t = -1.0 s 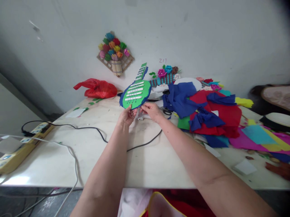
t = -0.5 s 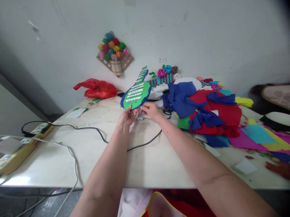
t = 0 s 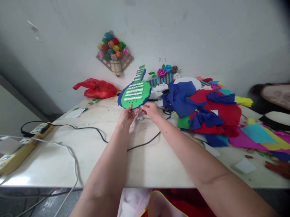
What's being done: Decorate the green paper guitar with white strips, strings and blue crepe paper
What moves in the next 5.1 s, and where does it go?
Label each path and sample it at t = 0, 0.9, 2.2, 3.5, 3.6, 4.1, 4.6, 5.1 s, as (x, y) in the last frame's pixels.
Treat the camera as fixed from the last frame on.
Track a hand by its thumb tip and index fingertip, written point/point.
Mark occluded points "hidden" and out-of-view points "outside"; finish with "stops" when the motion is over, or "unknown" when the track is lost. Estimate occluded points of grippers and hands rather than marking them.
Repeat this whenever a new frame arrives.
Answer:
green paper guitar with blue trim: (135, 91) (134, 91) (130, 83) (132, 80) stops

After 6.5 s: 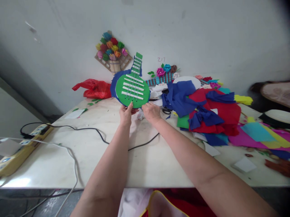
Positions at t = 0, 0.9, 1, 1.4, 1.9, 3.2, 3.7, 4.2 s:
green paper guitar with blue trim: (133, 84) (133, 87) (133, 87) (132, 87) (133, 86) (133, 88) (129, 87) (127, 85)

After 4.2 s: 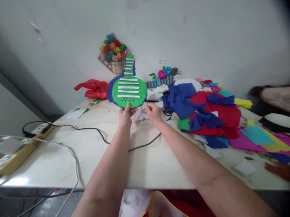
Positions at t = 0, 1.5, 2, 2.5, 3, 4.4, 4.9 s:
green paper guitar with blue trim: (129, 86) (138, 84) (136, 81) (132, 83) stops
right hand: (146, 106)/(145, 109) (142, 104)/(143, 110) (142, 104)/(143, 111) (135, 113)/(140, 114) (143, 106)/(143, 110) (143, 105)/(142, 108) (144, 105)/(142, 107)

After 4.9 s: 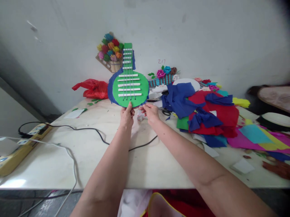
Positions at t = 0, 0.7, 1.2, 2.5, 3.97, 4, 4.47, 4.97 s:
green paper guitar with blue trim: (129, 83) (128, 83) (129, 84) (130, 86) (138, 82) (138, 82) (137, 88) (135, 93)
right hand: (143, 105)/(141, 107) (144, 104)/(143, 107) (143, 104)/(141, 107) (143, 105)/(141, 107) (147, 104)/(148, 105) (147, 103)/(148, 104) (146, 103)/(146, 106) (150, 100)/(150, 107)

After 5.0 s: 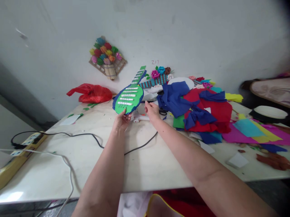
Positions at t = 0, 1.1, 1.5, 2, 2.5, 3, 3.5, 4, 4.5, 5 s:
green paper guitar with blue trim: (130, 95) (129, 96) (130, 96) (121, 91) (118, 92) (121, 93) (124, 94) (123, 94) (121, 94) (120, 95)
black-handled scissors: (162, 113) (162, 113) (162, 113) (162, 113) (162, 113) (161, 112) (160, 111) (159, 110) (155, 105) (145, 101)
left hand: (126, 110)/(126, 111) (125, 109)/(126, 110) (126, 109)/(127, 110) (122, 107)/(123, 108) stops
right hand: (145, 101)/(146, 108) (135, 110)/(137, 110) (138, 109)/(138, 111) (138, 110)/(138, 111) (143, 109)/(144, 109) (150, 107)/(149, 108) (158, 104)/(158, 105) (162, 111)/(161, 109) (160, 107)/(159, 106) (145, 101)/(145, 103)

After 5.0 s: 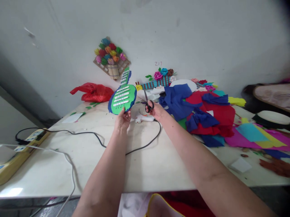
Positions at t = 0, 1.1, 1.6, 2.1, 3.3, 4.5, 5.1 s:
green paper guitar with blue trim: (123, 95) (126, 97) (130, 98) (133, 98) (131, 101) (126, 98) (129, 100)
black-handled scissors: (148, 101) (136, 109) (137, 109) (138, 108) (139, 108) (157, 113) (163, 114)
right hand: (148, 102)/(147, 104) (136, 114)/(138, 108) (139, 114)/(140, 107) (140, 113)/(141, 107) (141, 112)/(142, 106) (158, 108)/(158, 108) (139, 111)/(137, 113)

